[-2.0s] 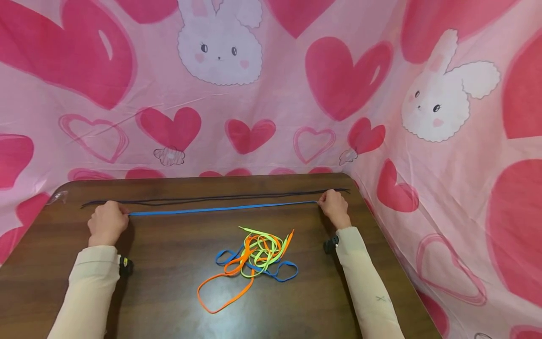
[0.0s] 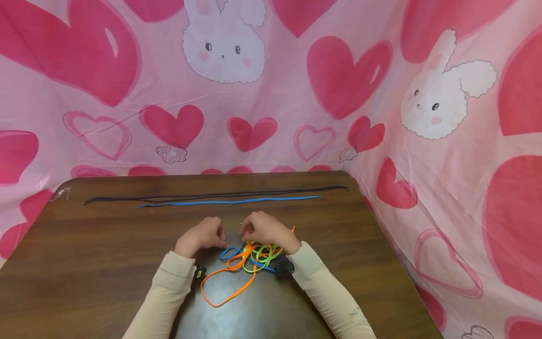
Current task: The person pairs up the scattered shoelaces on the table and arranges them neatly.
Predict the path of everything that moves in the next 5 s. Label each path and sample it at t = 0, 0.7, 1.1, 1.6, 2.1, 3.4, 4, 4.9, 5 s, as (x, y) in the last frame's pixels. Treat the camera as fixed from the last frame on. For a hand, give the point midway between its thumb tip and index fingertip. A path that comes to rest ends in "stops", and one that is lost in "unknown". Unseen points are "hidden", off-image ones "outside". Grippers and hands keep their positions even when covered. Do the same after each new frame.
blue shoelace: (257, 264) (230, 257) (237, 248) (247, 224) (249, 219) (238, 202) (233, 199) (233, 194) (233, 194)
left hand: (223, 247) (221, 242) (230, 235) (243, 227) (233, 234) (203, 213) (184, 200) (164, 194) (161, 195)
right hand: (241, 241) (239, 255) (238, 245) (244, 229) (262, 220) (300, 197) (308, 194) (317, 191) (317, 193)

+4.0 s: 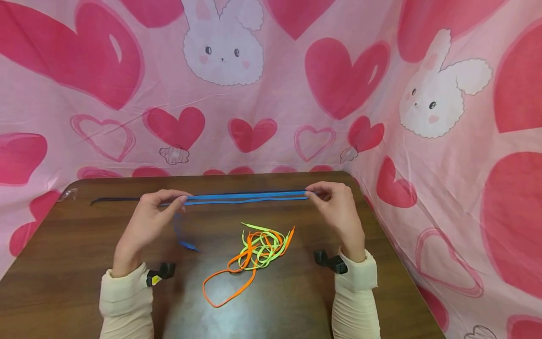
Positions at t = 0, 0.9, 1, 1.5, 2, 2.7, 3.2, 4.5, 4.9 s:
blue shoelace: (233, 198) (234, 193) (234, 194) (233, 197) (233, 201) (233, 209) (231, 209) (230, 203) (230, 203)
left hand: (185, 199) (165, 193) (163, 194) (153, 199) (146, 209) (146, 214) (138, 214) (136, 212) (144, 209)
right hand: (306, 193) (315, 190) (316, 192) (321, 189) (323, 195) (323, 207) (326, 207) (325, 201) (317, 197)

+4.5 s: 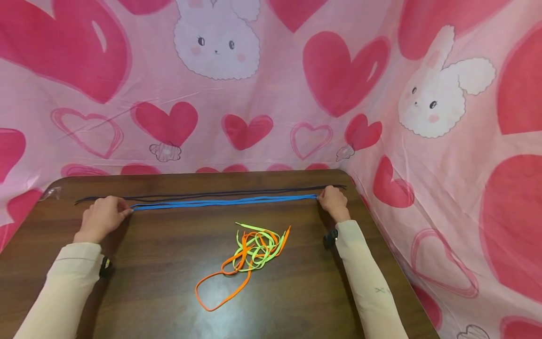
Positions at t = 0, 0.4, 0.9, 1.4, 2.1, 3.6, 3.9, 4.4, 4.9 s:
neon green shoelace: (263, 238) (263, 238) (263, 238) (255, 244) (241, 229) (227, 215) (228, 214) (224, 211) (222, 203)
left hand: (124, 212) (133, 209) (187, 212) (215, 214) (242, 226) (192, 190) (182, 186) (169, 183) (162, 186)
right hand: (322, 200) (314, 196) (275, 230) (262, 242) (240, 235) (243, 242) (246, 241) (249, 238) (261, 225)

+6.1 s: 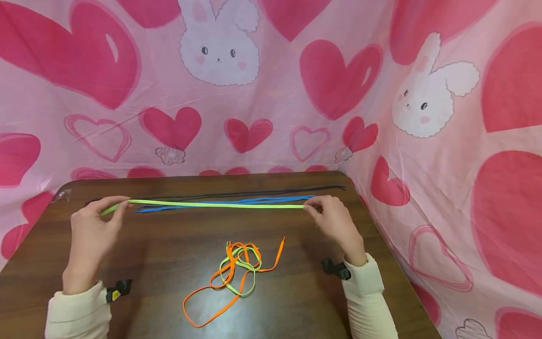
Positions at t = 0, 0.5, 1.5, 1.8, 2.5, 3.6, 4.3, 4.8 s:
neon green shoelace: (218, 205) (215, 214) (220, 218) (222, 219) (226, 218) (228, 214) stops
left hand: (121, 202) (100, 216) (109, 224) (114, 228) (122, 230) (132, 224) (198, 234) (219, 223)
right hand: (304, 211) (316, 215) (327, 213) (327, 214) (326, 211) (325, 205) (261, 238) (246, 276)

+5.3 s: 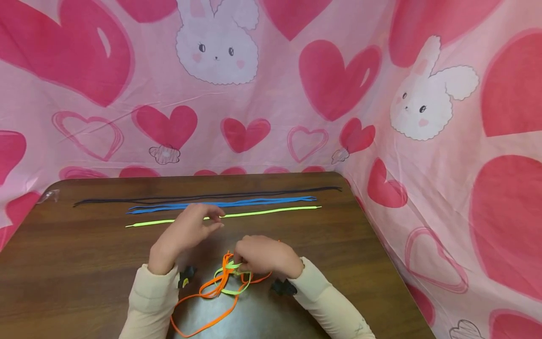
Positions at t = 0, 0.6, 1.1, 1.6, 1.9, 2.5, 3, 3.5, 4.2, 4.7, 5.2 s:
neon green shoelace: (235, 267) (241, 236) (244, 234) (243, 229) (242, 225) (235, 218) (226, 215) (219, 219) (219, 225) (224, 225) (225, 223)
left hand: (221, 223) (237, 238) (228, 236) (209, 221) (194, 214) (169, 212) (139, 214) (107, 226) (97, 233) (107, 235) (116, 237)
right hand: (240, 274) (241, 248) (246, 247) (255, 241) (263, 238) (276, 233) (293, 223) (315, 219) (330, 221) (336, 222) (330, 218)

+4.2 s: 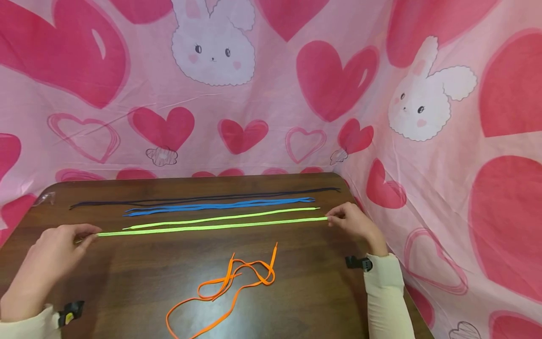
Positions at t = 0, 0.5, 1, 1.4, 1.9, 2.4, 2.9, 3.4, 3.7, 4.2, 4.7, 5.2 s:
orange shoelace: (238, 266) (238, 266) (238, 266) (238, 266) (238, 266) (238, 266) (238, 266) (234, 262) (229, 251) (231, 237) (236, 225) (241, 221)
left hand: (93, 236) (102, 238) (112, 240) (112, 237) (108, 235) (134, 219) (203, 237) (225, 236) (229, 240) (229, 247) (214, 234) (202, 229)
right hand: (329, 223) (335, 223) (329, 219) (326, 215) (325, 214) (308, 208) (251, 269) (239, 272) (235, 260) (235, 244) (247, 234) (262, 224)

